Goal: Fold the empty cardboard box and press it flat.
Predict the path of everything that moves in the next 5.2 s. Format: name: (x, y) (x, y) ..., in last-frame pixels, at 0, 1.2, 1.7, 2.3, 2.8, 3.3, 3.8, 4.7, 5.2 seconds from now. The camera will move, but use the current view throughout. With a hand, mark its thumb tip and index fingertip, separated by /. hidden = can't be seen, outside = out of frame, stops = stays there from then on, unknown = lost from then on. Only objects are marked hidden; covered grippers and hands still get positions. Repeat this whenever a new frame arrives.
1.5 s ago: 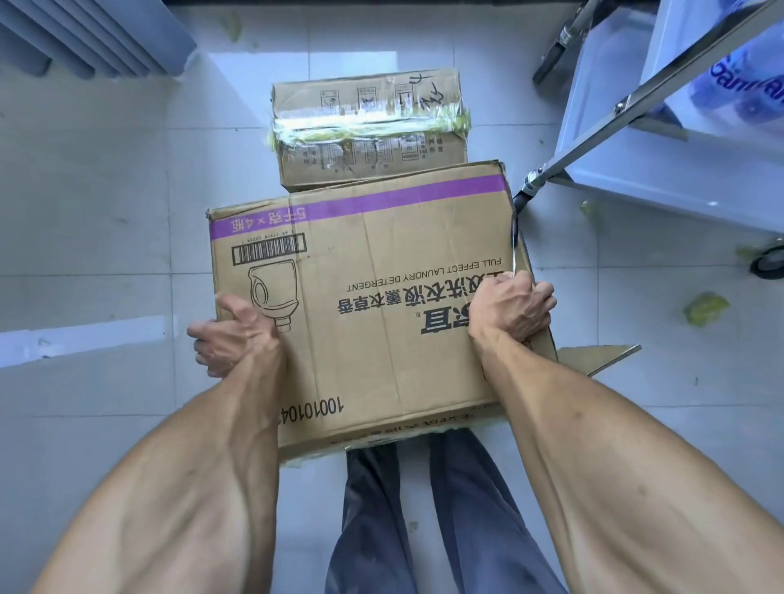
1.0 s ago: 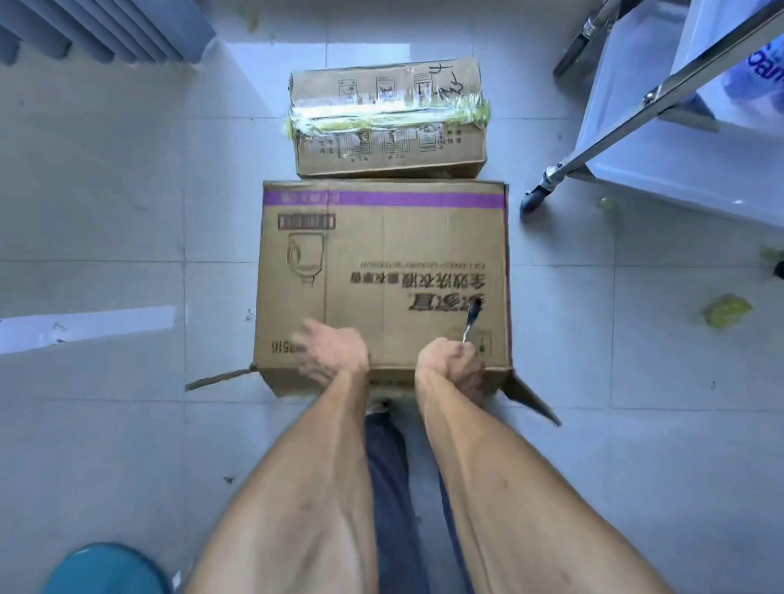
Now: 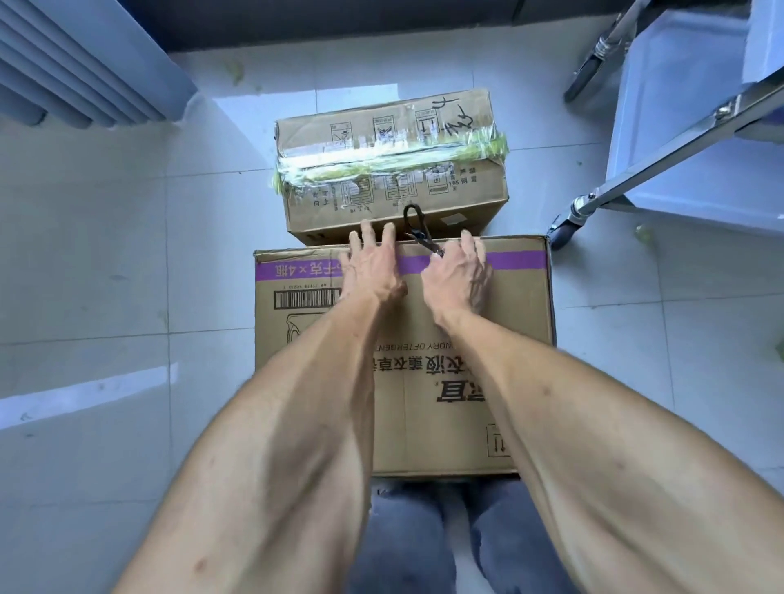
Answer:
large cardboard detergent box with purple stripe: (404, 355) (417, 469) (412, 470) (409, 475) (407, 429) (398, 375) (399, 396) (396, 405) (410, 402)
black-handled scissors: (426, 239) (496, 388) (547, 397) (547, 401) (609, 330) (519, 322) (336, 390) (213, 429) (275, 428)
left hand: (389, 281)/(387, 226) (354, 421)/(352, 408) (358, 415)/(303, 404) (281, 426)/(231, 429) (220, 393)/(175, 399) (337, 369)/(277, 358) (305, 455)/(231, 441) (255, 472)/(233, 436) (281, 453)/(232, 435)
right hand: (440, 256)/(445, 253) (525, 410)/(548, 412) (547, 416)/(562, 436) (554, 427)/(566, 438) (604, 361)/(600, 377) (528, 353)/(536, 352) (369, 407)/(374, 415) (239, 431)/(261, 426) (312, 429)/(308, 418)

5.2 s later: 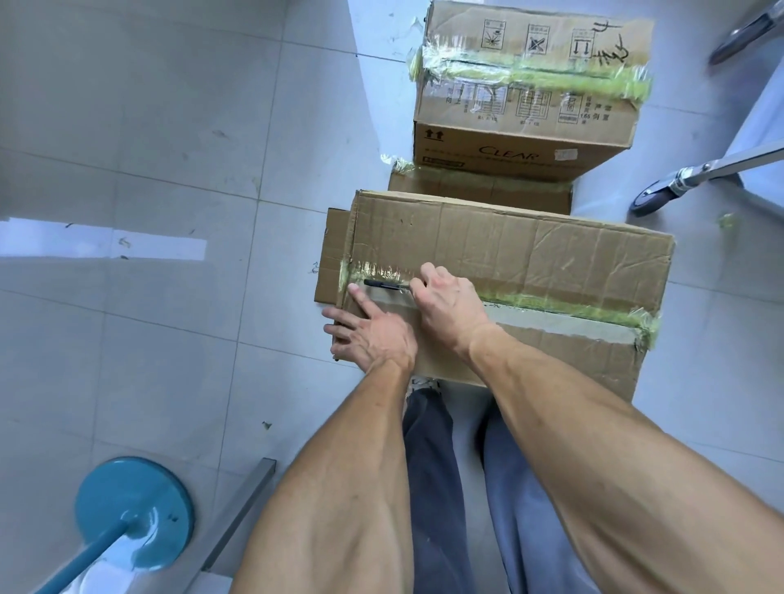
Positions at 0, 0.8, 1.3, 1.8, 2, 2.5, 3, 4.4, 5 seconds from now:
large cardboard detergent box with purple stripe: (502, 298) (508, 299) (516, 299) (511, 301) (512, 303) (527, 301) (533, 301) (557, 306) (557, 306)
black-handled scissors: (394, 285) (467, 297) (467, 305) (516, 315) (575, 327) (585, 325) (649, 355) (660, 373) (638, 370)
left hand: (383, 311)/(346, 286) (442, 317)/(422, 288) (455, 324)/(444, 312) (465, 345)/(439, 315) (472, 344)/(438, 314) (529, 342)/(533, 297) (545, 349)/(536, 295) (631, 363)/(642, 361) (606, 370)/(627, 371)
right hand: (427, 292)/(420, 286) (495, 303)/(500, 296) (498, 302)/(504, 299) (564, 313)/(555, 307) (619, 335)/(620, 327) (641, 337)/(638, 328) (691, 358)/(699, 347) (679, 399)/(678, 393) (621, 379)/(632, 384)

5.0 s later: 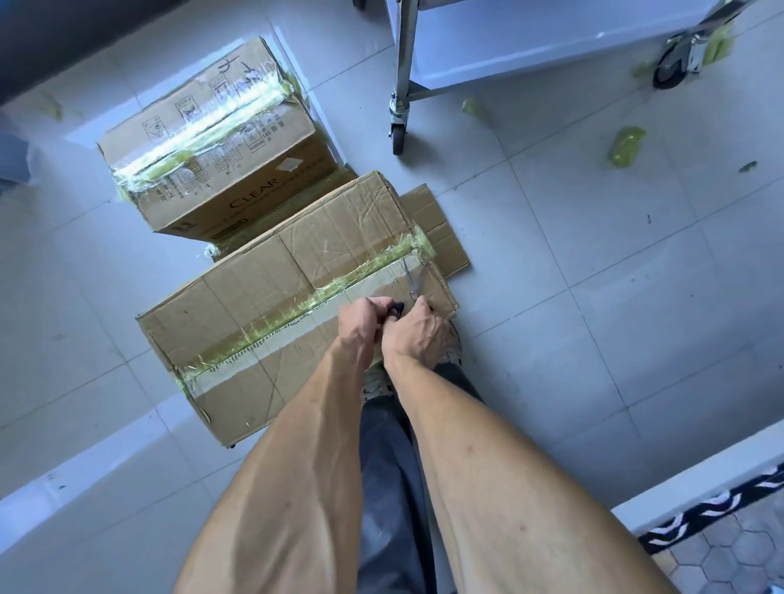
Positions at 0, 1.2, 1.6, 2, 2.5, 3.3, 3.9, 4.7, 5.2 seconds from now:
large cardboard detergent box with purple stripe: (298, 306) (303, 311) (294, 301) (287, 297) (290, 291) (292, 291) (306, 288) (301, 280) (299, 287)
black-handled scissors: (407, 298) (432, 293) (430, 274) (414, 270) (415, 252) (419, 256) (427, 264) (423, 238) (422, 235)
left hand: (384, 315)/(397, 305) (342, 301)/(339, 305) (341, 306)/(341, 297) (330, 318)/(318, 285) (335, 317)/(324, 282) (331, 292)/(334, 286) (387, 259)/(370, 221) (373, 248)/(373, 245) (376, 252)/(367, 243)
right hand: (398, 314)/(414, 309) (444, 315)/(443, 298) (436, 298)/(439, 282) (410, 300)/(418, 282) (409, 278)/(420, 262) (431, 285)/(423, 271) (433, 291)/(431, 273) (445, 261)/(437, 239) (445, 258)/(436, 238)

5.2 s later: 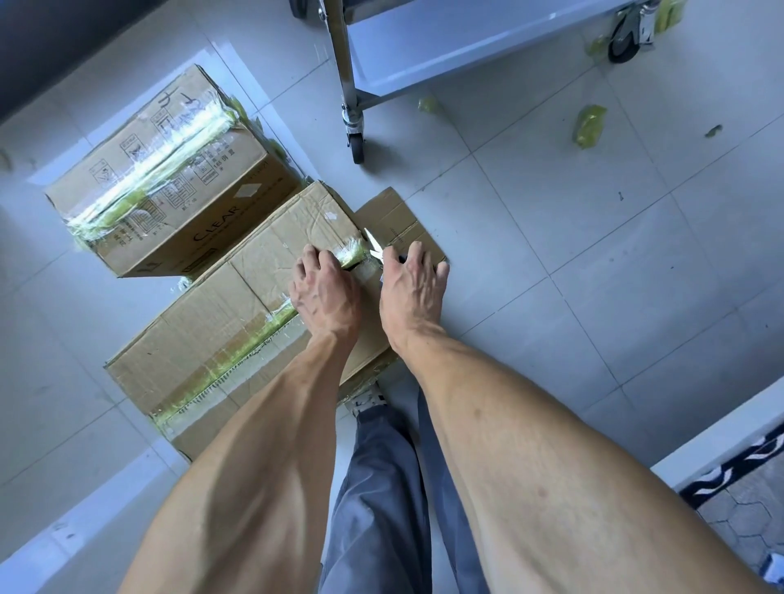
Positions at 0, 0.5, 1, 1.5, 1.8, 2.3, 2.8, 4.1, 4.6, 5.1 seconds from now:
large cardboard detergent box with purple stripe: (260, 326) (261, 328) (263, 331) (276, 341) (284, 340) (288, 345) (282, 349) (258, 339) (262, 344) (260, 356)
black-handled scissors: (380, 255) (404, 263) (417, 283) (418, 279) (420, 273) (422, 281) (437, 272) (251, 333) (203, 379) (176, 453)
left hand: (338, 276)/(328, 268) (333, 280)/(325, 281) (366, 321)/(339, 285) (353, 292)/(345, 302) (360, 293)/(356, 302) (363, 293)/(357, 303) (352, 325)/(341, 319) (163, 350)/(147, 337) (131, 375)/(133, 354) (119, 397)/(127, 374)
right hand: (406, 275)/(395, 255) (402, 289)/(413, 273) (445, 312)/(431, 294) (450, 290)/(432, 285) (452, 277)/(433, 276) (458, 283)/(439, 281) (446, 296)/(446, 280) (250, 355)/(267, 328) (194, 401)/(217, 384) (167, 474)/(184, 461)

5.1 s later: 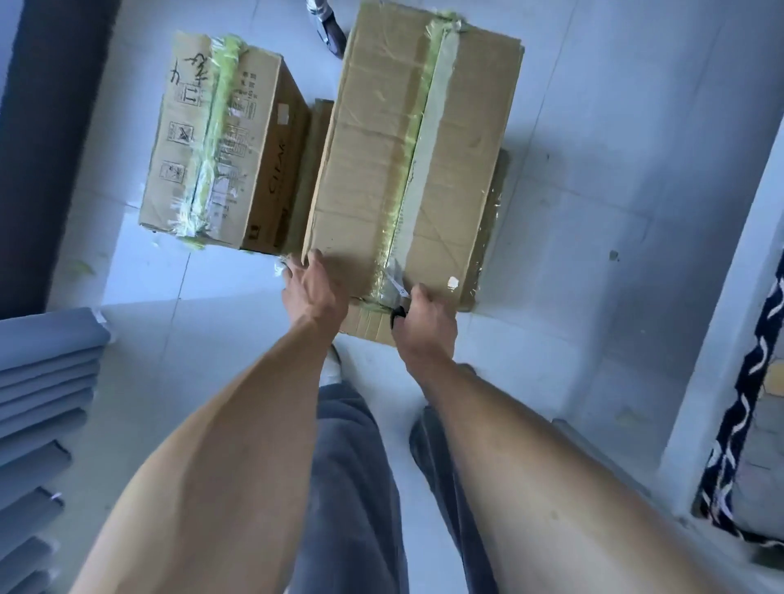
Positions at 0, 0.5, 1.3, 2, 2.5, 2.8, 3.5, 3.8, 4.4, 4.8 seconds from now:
large cardboard detergent box with purple stripe: (413, 159) (406, 159) (417, 162) (410, 165) (412, 166) (407, 168) (401, 174) (399, 179) stops
black-handled scissors: (403, 298) (387, 335) (397, 338) (372, 342) (367, 338) (363, 352) (358, 333) (358, 343) (358, 339) (368, 329)
left hand: (326, 285)/(318, 269) (340, 262)/(326, 224) (394, 281)/(327, 220) (390, 282)/(323, 222) (368, 267)/(328, 234) (336, 288)/(308, 249) (326, 300)/(298, 264) (326, 298)/(299, 260) (333, 303)/(306, 268) (334, 304)/(307, 269)
right hand: (410, 317)/(414, 302) (391, 354)/(399, 330) (394, 370)/(405, 350) (363, 347)/(370, 349) (361, 339)/(358, 342) (362, 341)/(357, 346) (357, 335)/(349, 352) (357, 351)/(364, 355) (358, 353)/(371, 347) (364, 359)/(365, 346)

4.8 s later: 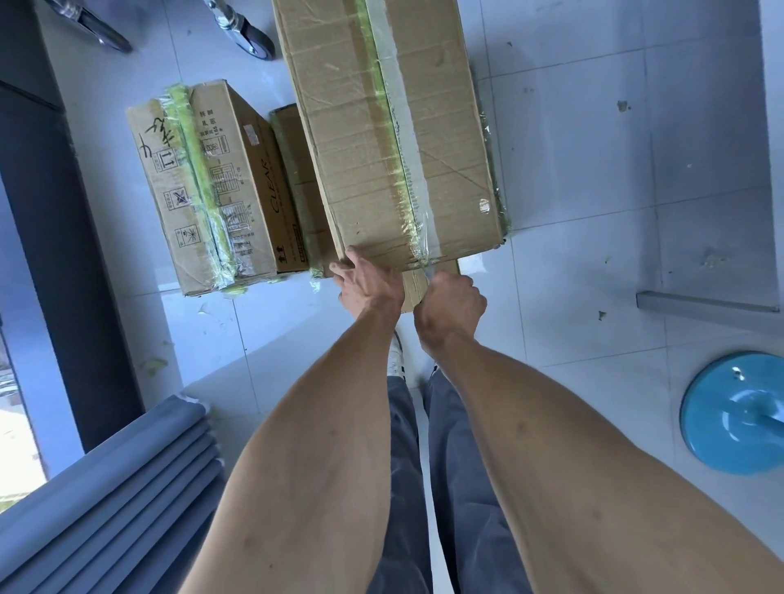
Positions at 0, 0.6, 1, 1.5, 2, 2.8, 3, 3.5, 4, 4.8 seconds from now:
large cardboard detergent box with purple stripe: (390, 125) (389, 124) (388, 119) (389, 126) (388, 125) (391, 130) (390, 117) (383, 114) (369, 121) (384, 125)
black-handled scissors: (430, 274) (433, 273) (435, 272) (453, 270) (471, 268) (440, 208) (425, 213) (417, 224) (400, 229) (418, 286)
left hand: (387, 271)/(347, 252) (389, 277)/(356, 251) (391, 274)/(356, 256) (390, 276)/(355, 255) (386, 261)/(351, 237) (422, 211)/(330, 188) (415, 210)/(331, 186) (363, 199)/(343, 181) (346, 208)/(329, 211) (401, 210)/(356, 212)
right hand: (440, 303)/(435, 292) (440, 301)/(433, 287) (454, 303)/(441, 292) (447, 291)/(433, 282) (462, 284)/(484, 276) (430, 230)/(454, 208) (420, 242)/(439, 209) (413, 236)/(434, 209) (383, 240)/(405, 229) (412, 281)/(408, 295)

